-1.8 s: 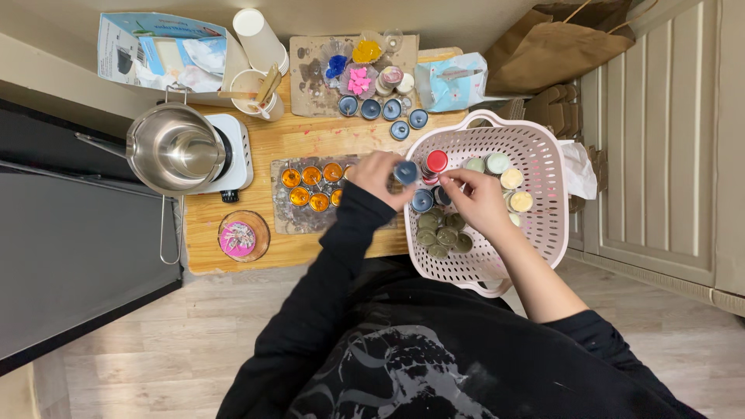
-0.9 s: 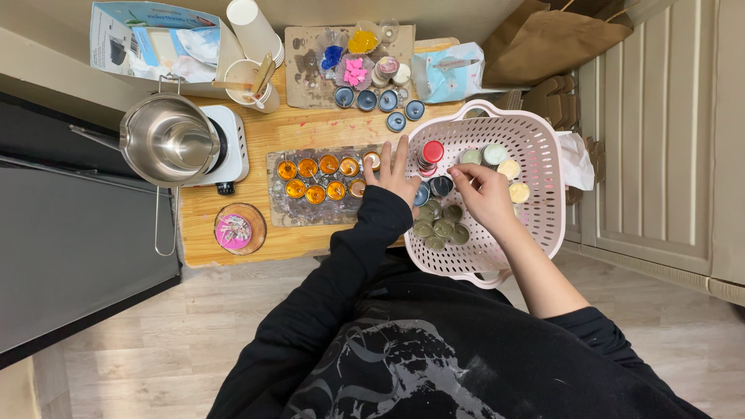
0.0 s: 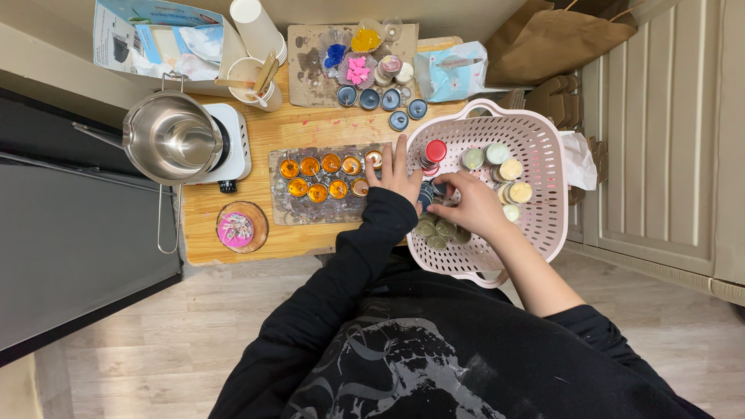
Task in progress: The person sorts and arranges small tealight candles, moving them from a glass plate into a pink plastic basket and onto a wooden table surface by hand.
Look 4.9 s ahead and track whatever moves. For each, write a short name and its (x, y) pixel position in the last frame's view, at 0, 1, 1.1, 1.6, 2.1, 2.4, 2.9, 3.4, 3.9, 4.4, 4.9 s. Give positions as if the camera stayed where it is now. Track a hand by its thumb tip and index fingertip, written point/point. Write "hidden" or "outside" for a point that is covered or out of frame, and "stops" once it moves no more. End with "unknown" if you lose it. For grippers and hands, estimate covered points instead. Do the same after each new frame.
blue tealight candle: (347, 95) (347, 95) (348, 94) (349, 97) (400, 158) (421, 180) stops
blue tealight candle: (369, 99) (369, 99) (369, 99) (369, 99) (369, 99) (369, 99) (369, 99) (369, 99) (376, 99) (403, 146) (460, 179)
left hand: (415, 204)/(413, 181) (355, 109)/(339, 84) (355, 109)/(336, 88) (360, 107)/(339, 93) (406, 173)/(394, 151) (419, 195)/(410, 176) (421, 186)/(409, 172) (370, 125)/(356, 102) (384, 110)/(362, 93) (409, 162)/(397, 139) (427, 183)/(418, 153)
right hand: (431, 212)/(437, 184) (449, 190)/(452, 175) (450, 189)/(453, 175) (450, 186)/(452, 171) (450, 181)/(454, 169) (451, 182)/(454, 172) (457, 185)/(458, 176) (455, 186)/(456, 176) (463, 186)/(464, 177) (445, 170)/(443, 162) (468, 180)/(468, 175)

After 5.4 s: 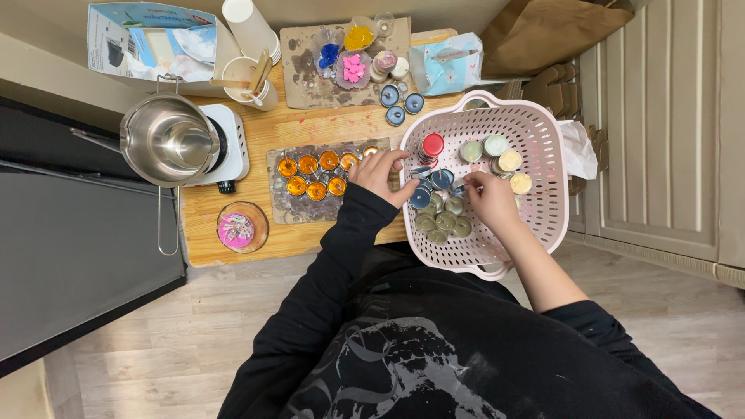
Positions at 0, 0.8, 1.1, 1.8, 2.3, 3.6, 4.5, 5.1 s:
blue tealight candle: (395, 115) (395, 115) (395, 115) (402, 115) (386, 124) (375, 154) (419, 174) (422, 184)
left hand: (415, 183)/(405, 157) (403, 169)/(393, 149) (391, 134)/(379, 120) (407, 129)/(387, 114) (392, 135)/(375, 125) (384, 166)/(368, 152) (419, 190)/(410, 164) (410, 174)/(387, 151)
right hand: (468, 187)/(467, 178) (471, 192)/(464, 181) (477, 185)/(473, 173) (473, 188)/(475, 183) (480, 183)/(483, 182) (432, 175)/(437, 172) (437, 167)/(434, 168) (431, 181)/(435, 181)

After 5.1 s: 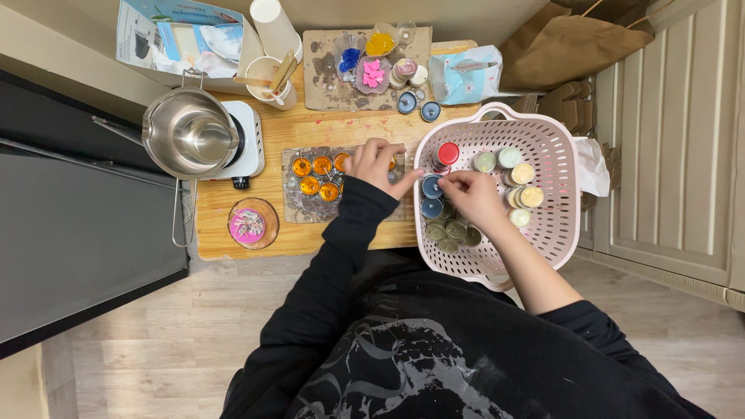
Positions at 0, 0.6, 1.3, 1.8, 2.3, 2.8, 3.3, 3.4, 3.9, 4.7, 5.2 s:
blue tealight candle: (406, 102) (406, 102) (410, 105) (408, 133) (438, 199) (440, 206) stops
blue tealight candle: (430, 111) (430, 111) (430, 111) (430, 111) (430, 111) (430, 111) (430, 111) (430, 111) (430, 111) (435, 114) (409, 124)
left hand: (421, 175)/(400, 152) (403, 164)/(392, 150) (410, 121)/(405, 92) (418, 143)/(400, 127) (437, 214)/(436, 190) (431, 219)/(446, 195) (425, 219)/(433, 197) (425, 221)/(433, 195) (437, 219)/(435, 190) (435, 132)/(437, 100) (417, 134)/(404, 116)
right hand: (441, 184)/(444, 184) (443, 182)/(447, 178) (471, 188)/(472, 188) (464, 182)/(465, 180) (461, 176)/(455, 179) (468, 180)/(461, 184) (469, 182)/(462, 186) (468, 183)/(461, 187) (458, 193)/(457, 192) (482, 192)/(477, 193) (482, 189)/(478, 188)

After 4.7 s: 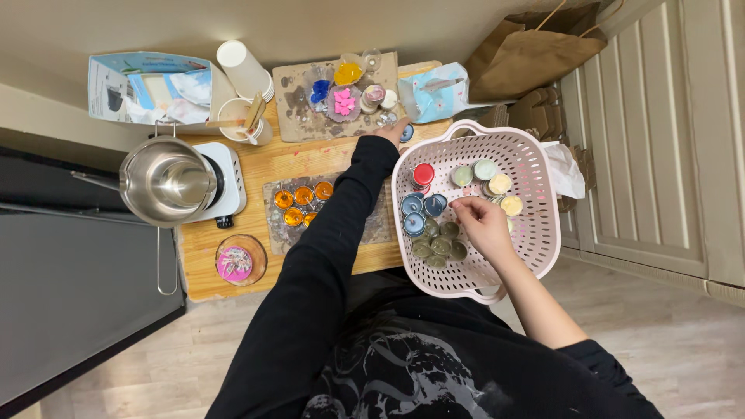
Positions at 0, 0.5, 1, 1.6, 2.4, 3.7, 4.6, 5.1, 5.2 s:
blue tealight candle: (405, 133) (380, 146) (423, 210) (433, 213) (424, 209) (412, 209) (399, 170) stops
left hand: (408, 150)/(406, 119) (389, 155)/(375, 138) (432, 224)/(420, 199) (400, 212)/(389, 197) (398, 214)/(386, 198) (395, 214)/(384, 198) (409, 232)/(393, 198) (407, 232)/(389, 194) (406, 231)/(388, 193)
right hand: (456, 207)/(453, 208) (456, 204)/(452, 203) (433, 202)/(428, 201) (438, 207)/(438, 202) (432, 203)/(431, 202) (421, 206)/(426, 203) (525, 209)/(534, 196) (555, 215)/(560, 189) (554, 213)/(559, 186)

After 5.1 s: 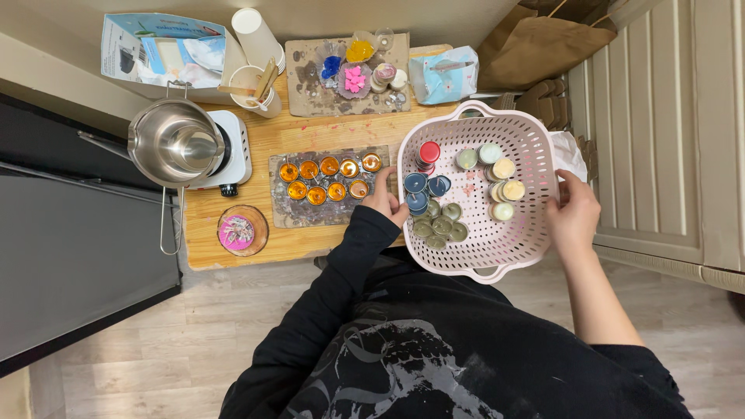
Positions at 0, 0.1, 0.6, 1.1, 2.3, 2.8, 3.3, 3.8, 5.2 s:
pink plastic basket: (477, 192) (477, 191) (471, 171) (465, 156) (466, 143) stops
tray of orange tealights: (329, 187) (329, 187) (329, 187) (329, 187) (327, 182) (331, 183) (334, 173) (337, 159) (365, 135)
small pink bowl of wicks: (235, 234) (235, 234) (235, 234) (235, 234) (235, 234) (235, 234) (235, 234) (235, 234) (260, 216)
left hand: (406, 206)/(390, 167) (405, 205)/(389, 166) (399, 185)/(384, 151) (391, 170)/(375, 138) (337, 220)/(293, 201) (339, 221)/(295, 200) (340, 211)/(297, 191) (340, 198)/(297, 176) (267, 221)/(258, 215)
right hand: (553, 197)/(560, 171) (552, 195)/(559, 168) (548, 175)/(555, 148) (542, 163)/(546, 140) (372, 251)/(362, 229) (375, 254)/(366, 221) (372, 247)/(368, 212) (367, 236)/(368, 201) (278, 219)/(278, 203)

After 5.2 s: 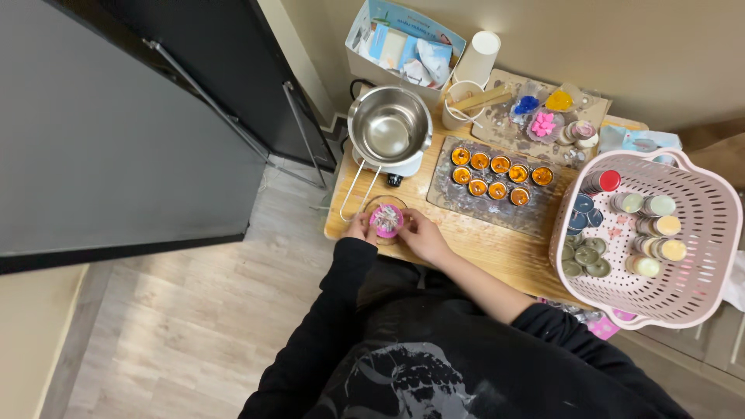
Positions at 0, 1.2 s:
small pink bowl of wicks: (387, 220) (516, 138)
left hand: (375, 225)/(368, 215) (483, 197)/(475, 167)
right hand: (397, 230)/(400, 214) (519, 155)/(512, 149)

